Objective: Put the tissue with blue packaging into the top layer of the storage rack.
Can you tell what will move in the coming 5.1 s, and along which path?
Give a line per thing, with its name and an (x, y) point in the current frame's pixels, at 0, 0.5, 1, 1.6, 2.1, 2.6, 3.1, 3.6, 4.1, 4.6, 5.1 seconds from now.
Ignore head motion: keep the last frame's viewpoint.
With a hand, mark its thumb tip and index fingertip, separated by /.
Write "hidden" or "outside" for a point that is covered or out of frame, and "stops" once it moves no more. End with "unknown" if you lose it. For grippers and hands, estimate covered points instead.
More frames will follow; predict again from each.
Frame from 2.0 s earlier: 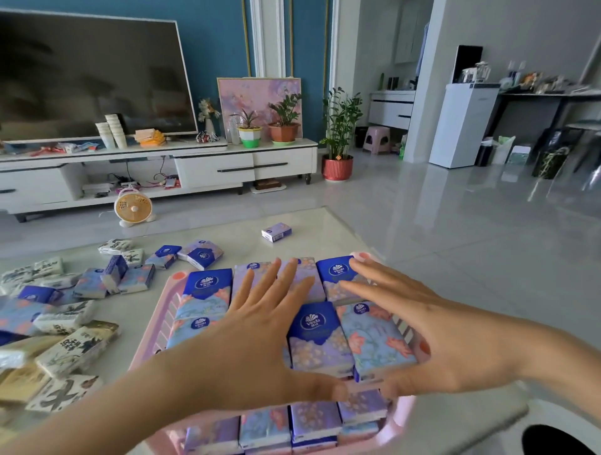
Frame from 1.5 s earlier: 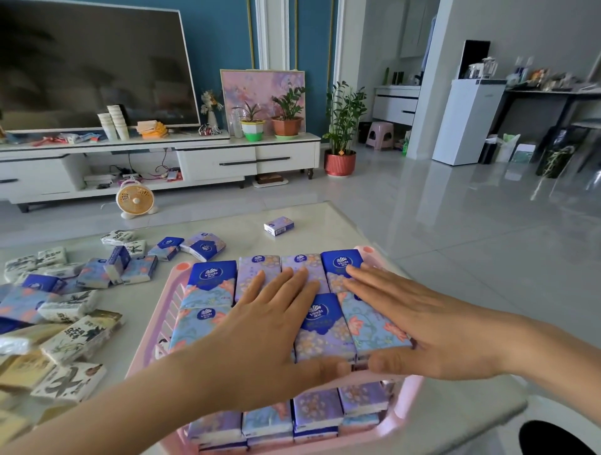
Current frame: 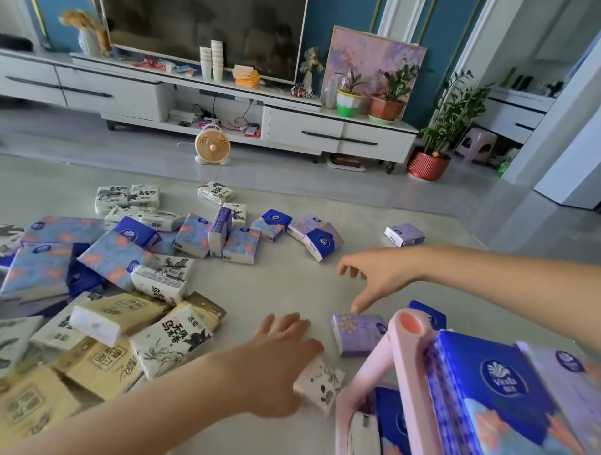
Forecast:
purple floral tissue pack: (359, 334) (351, 322) (473, 237) outside outside outside outside stops
navy and purple tissue pack: (320, 240) (327, 239) (320, 200) (580, 397) (558, 407) (537, 405) (536, 379) stops
light blue floral tissue pack: (115, 258) (115, 258) (115, 258) (115, 258) (115, 258) (115, 258) (115, 258) (115, 258) (99, 256) (8, 243) hidden
small white tissue pack with ink flower print: (319, 384) (304, 370) stops
left hand: (305, 391)/(329, 334) (337, 258)/(324, 222) (337, 221)/(312, 165) (510, 374)/outside outside/(579, 311) outside/(554, 309) (347, 367)/(326, 270) outside outside outside unknown
right hand: (348, 311)/(335, 271) (357, 333)/(358, 312) (437, 259)/(439, 217) outside outside outside/(580, 285) unknown

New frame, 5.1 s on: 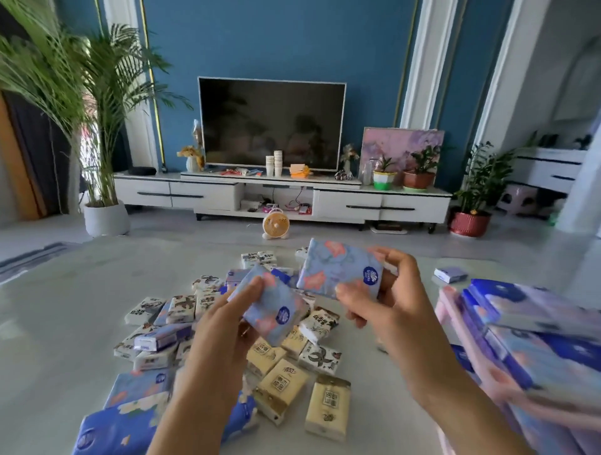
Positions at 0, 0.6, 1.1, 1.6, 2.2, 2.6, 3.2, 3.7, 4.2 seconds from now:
light blue floral tissue pack: (269, 303) (570, 312) (576, 360) (600, 364) outside stops
light blue floral tissue pack: (340, 269) outside outside outside outside stops
left hand: (262, 282)/(274, 281) (572, 296)/(558, 297) outside/(537, 346) outside/(577, 346) outside/(524, 262) (548, 300)/(556, 329) (541, 278)/(546, 299) (318, 334)/(323, 325) (198, 332)/(203, 312)
right hand: (335, 285)/(360, 254) outside outside outside outside/(569, 264) (552, 298)/(521, 291) (592, 287)/(557, 281) (439, 327)/(415, 315) (249, 332)/(242, 328)

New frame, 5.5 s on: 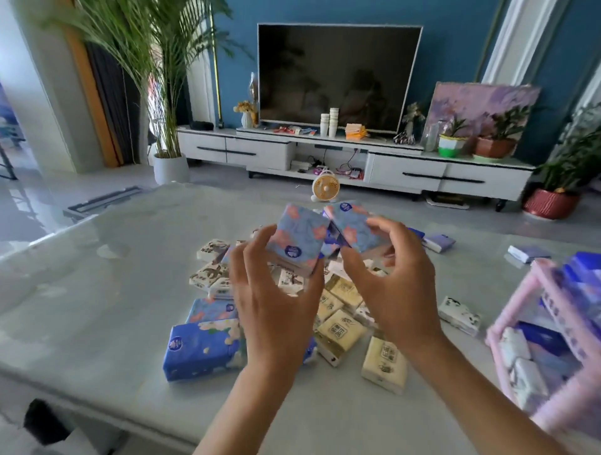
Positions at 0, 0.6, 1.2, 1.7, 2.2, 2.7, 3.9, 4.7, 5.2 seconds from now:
light blue floral tissue pack: (297, 239) outside outside outside outside outside stops
light blue floral tissue pack: (358, 228) outside outside outside outside hidden hidden hidden hidden
light blue floral tissue pack: (212, 311) (212, 311) (212, 311) (212, 311) (212, 311) (212, 311) (212, 311) (217, 310) (169, 289)
left hand: (324, 258)/(276, 222) outside outside outside outside outside (192, 302)/(186, 291) (213, 320)/(211, 293) (173, 297)/(163, 305)
right hand: (340, 248)/(362, 218) outside outside outside outside outside (267, 296)/(260, 283) (301, 251)/(295, 239) (289, 259)/(319, 230)

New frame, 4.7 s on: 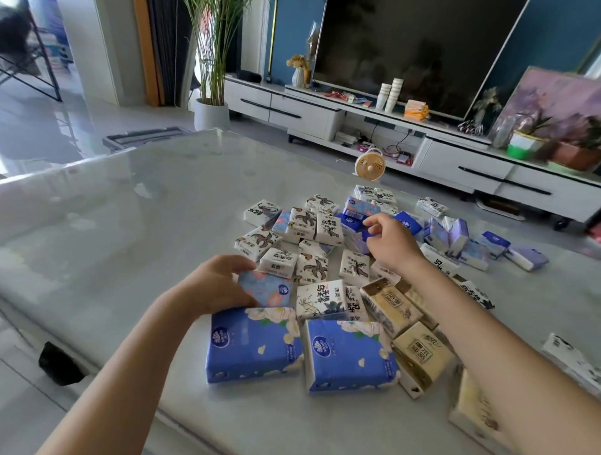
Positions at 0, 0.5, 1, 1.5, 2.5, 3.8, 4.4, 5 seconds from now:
light blue floral tissue pack: (266, 288) (217, 255) (344, 268) hidden hidden hidden hidden hidden
navy and purple tissue pack: (357, 237) (361, 237) (458, 247) hidden hidden hidden hidden hidden
left hand: (260, 299)/(258, 265) (221, 266)/(207, 271) (348, 278)/(355, 248) unknown
right hand: (372, 237)/(364, 221) (347, 242)/(388, 215) (433, 294)/(458, 199) unknown

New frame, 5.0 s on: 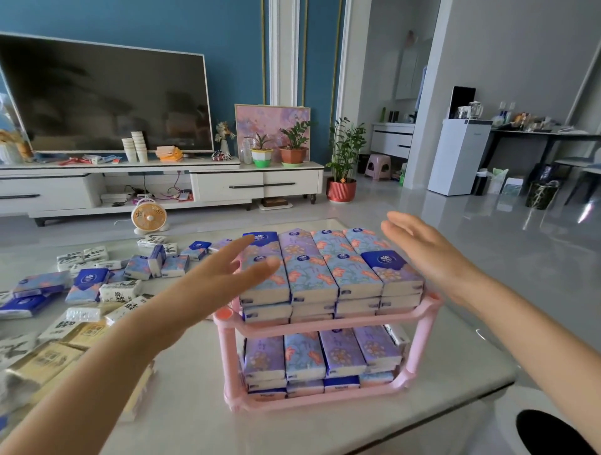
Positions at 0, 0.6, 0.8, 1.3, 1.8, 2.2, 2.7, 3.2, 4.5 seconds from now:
white tissue pack with dark star print: (127, 345) (127, 345) (127, 345) (127, 345) (127, 345) (127, 345) (127, 345) (127, 333) (210, 234)
white tissue pack with leaf print: (131, 314) (131, 314) (131, 314) (131, 314) (131, 314) (131, 314) (120, 314) (65, 326) (255, 246)
left hand: (286, 256)/(264, 230) (276, 315)/(270, 240) (270, 238)/(240, 224) (253, 223)/(276, 259) (215, 209)/(222, 228) (64, 329)/(80, 325) (31, 351)/(52, 336) (64, 326)/(70, 325) (175, 218)/(173, 214)
right hand: (379, 220)/(377, 211) (318, 257)/(305, 228) (392, 206)/(380, 209) (370, 223)/(354, 240) (395, 202)/(385, 208) (121, 358)/(99, 345) (107, 352)/(126, 317) (40, 371)/(51, 319) (244, 220)/(220, 193)

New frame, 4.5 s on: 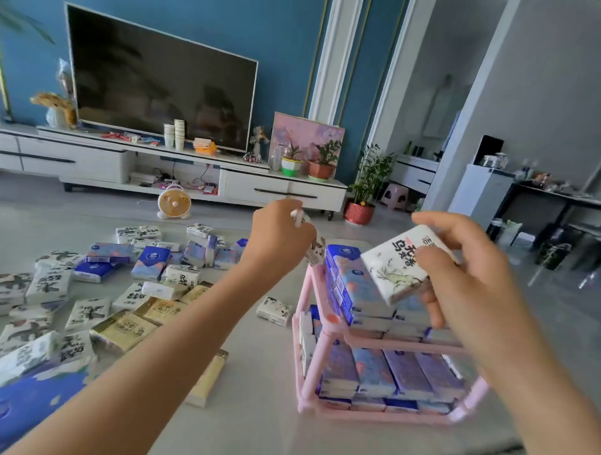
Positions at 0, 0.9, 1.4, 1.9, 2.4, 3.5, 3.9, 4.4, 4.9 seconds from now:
white tissue pack with dark star print: (310, 239) hidden hidden hidden hidden hidden hidden (330, 262) (330, 262)
white tissue pack with leaf print: (406, 264) (390, 249) (350, 257) (332, 272) (333, 280) (338, 299) (336, 301) (342, 286) (342, 286)
left hand: (304, 221)/(312, 218) (345, 235)/(337, 243) (332, 260)/(337, 243) (315, 246)/(329, 228) (343, 282)/(342, 253) (336, 250)/(324, 238) (327, 253)/(328, 250) (251, 229)/(271, 246) (78, 338)/(107, 329)
right hand: (418, 240)/(402, 213) (397, 232)/(388, 212) (344, 240)/(339, 215) (315, 254)/(320, 240) (370, 233)/(358, 231) (352, 260)/(350, 258) (350, 259)/(346, 259) (356, 217)/(339, 213) (167, 302)/(162, 291)

